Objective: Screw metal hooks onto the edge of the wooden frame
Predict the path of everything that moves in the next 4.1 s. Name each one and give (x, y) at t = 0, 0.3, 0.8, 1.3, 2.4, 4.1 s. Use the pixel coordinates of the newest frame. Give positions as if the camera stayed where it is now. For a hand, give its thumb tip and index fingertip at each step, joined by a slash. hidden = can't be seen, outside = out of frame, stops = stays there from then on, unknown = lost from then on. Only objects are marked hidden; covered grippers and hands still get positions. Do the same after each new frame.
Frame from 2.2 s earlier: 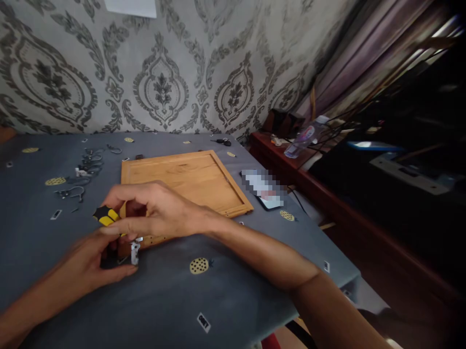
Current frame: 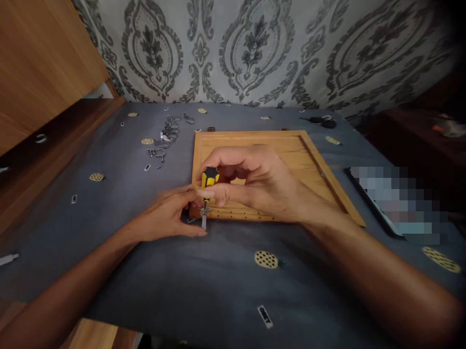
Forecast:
right hand: (197, 198)/(209, 191) (197, 200)/(201, 187) (196, 202)/(204, 186) (193, 203)/(215, 186) (200, 196)/(196, 183) (203, 204)/(206, 197)

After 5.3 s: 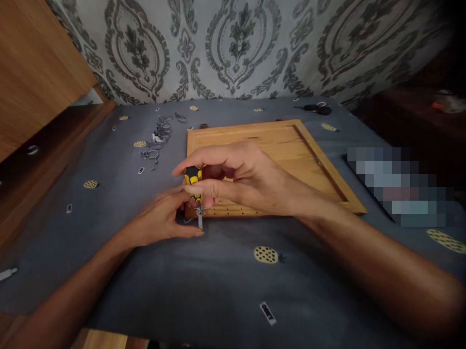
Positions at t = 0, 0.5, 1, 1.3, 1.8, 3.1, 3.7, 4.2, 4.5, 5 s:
right hand: (187, 190)/(176, 182) (189, 193)/(182, 183) (186, 194)/(202, 186) (189, 190)/(208, 189) (190, 187)/(202, 190) (190, 188)/(203, 191) (189, 187)/(211, 189) stops

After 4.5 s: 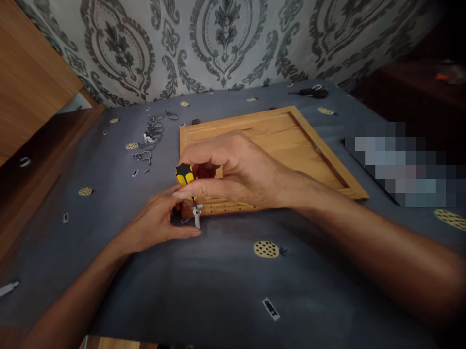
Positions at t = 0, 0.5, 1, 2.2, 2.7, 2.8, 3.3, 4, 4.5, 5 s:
yellow and black screwdriver: (186, 180) (187, 180) (187, 180) (190, 175) (187, 179) (188, 179) (191, 180) (193, 168) (189, 174) (183, 184)
right hand: (170, 190)/(200, 190) (171, 191)/(198, 190) (169, 191)/(204, 188) (170, 181)/(199, 183) (175, 184)/(201, 188) (174, 188)/(203, 190) (179, 190)/(202, 193) (176, 172)/(193, 183) (176, 178)/(195, 184) (172, 194)/(196, 194)

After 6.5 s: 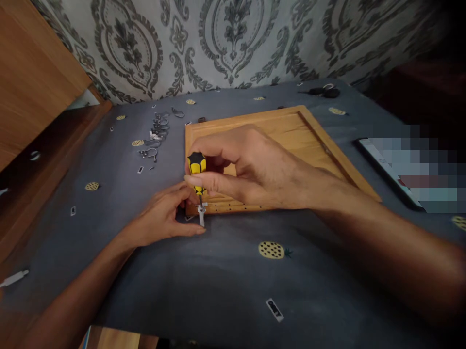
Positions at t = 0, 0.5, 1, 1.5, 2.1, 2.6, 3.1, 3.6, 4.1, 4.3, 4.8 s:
yellow and black screwdriver: (198, 172) (196, 174) (192, 188) (189, 182) (190, 180) (191, 181) (191, 181) (203, 165) (199, 169) (198, 171) (193, 181)
left hand: (205, 226)/(193, 210) (206, 226)/(197, 208) (207, 227)/(202, 207) (206, 225)/(196, 207) (205, 226)/(194, 209) (206, 227)/(194, 211) (206, 226)/(193, 209) (205, 228)/(189, 213) (204, 227)/(189, 212) (204, 228)/(193, 210) (206, 226)/(195, 208)
right hand: (185, 178)/(208, 184) (183, 180)/(203, 184) (181, 195)/(205, 198) (178, 189)/(192, 192) (166, 185)/(198, 190) (169, 188)/(195, 192) (174, 187)/(201, 192) (174, 159)/(215, 175) (175, 171)/(212, 181) (172, 172)/(210, 181) (174, 186)/(202, 194)

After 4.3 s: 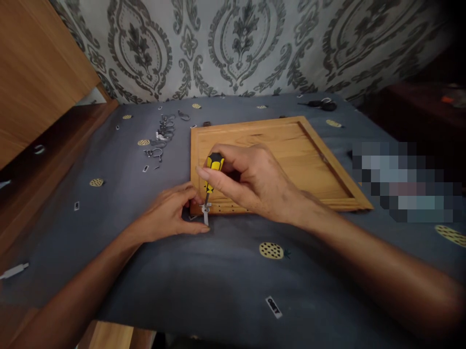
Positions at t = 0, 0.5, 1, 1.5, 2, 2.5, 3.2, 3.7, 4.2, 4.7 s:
yellow and black screwdriver: (213, 171) (208, 180) (208, 181) (212, 179) (220, 167) (212, 175) (209, 179) (208, 183) (230, 156) (223, 167)
left hand: (209, 227)/(198, 210) (210, 225)/(200, 208) (210, 225)/(206, 204) (211, 226)/(201, 209) (209, 228)/(196, 212) (209, 226)/(199, 209) (210, 225)/(199, 209) (211, 224)/(201, 210) (211, 226)/(200, 210) (210, 227)/(197, 212)
right hand: (191, 170)/(222, 181) (192, 183)/(215, 193) (189, 188)/(224, 193) (193, 185)/(220, 193) (198, 169)/(231, 180) (194, 176)/(222, 186) (193, 184)/(216, 189) (191, 193)/(220, 197) (202, 156)/(239, 173) (198, 168)/(232, 179)

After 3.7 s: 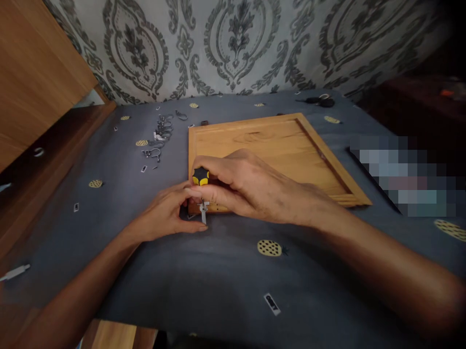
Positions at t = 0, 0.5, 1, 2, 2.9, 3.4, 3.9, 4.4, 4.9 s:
yellow and black screwdriver: (202, 181) (220, 153) (216, 164) (207, 173) (207, 175) (202, 179) (198, 187) (204, 181) (205, 180)
right hand: (184, 191)/(214, 195) (192, 154)/(231, 170) (189, 166)/(226, 177) (188, 177)/(220, 184) (191, 175)/(219, 185) (187, 183)/(212, 191) (180, 192)/(207, 198) (186, 187)/(217, 193) (187, 184)/(210, 191)

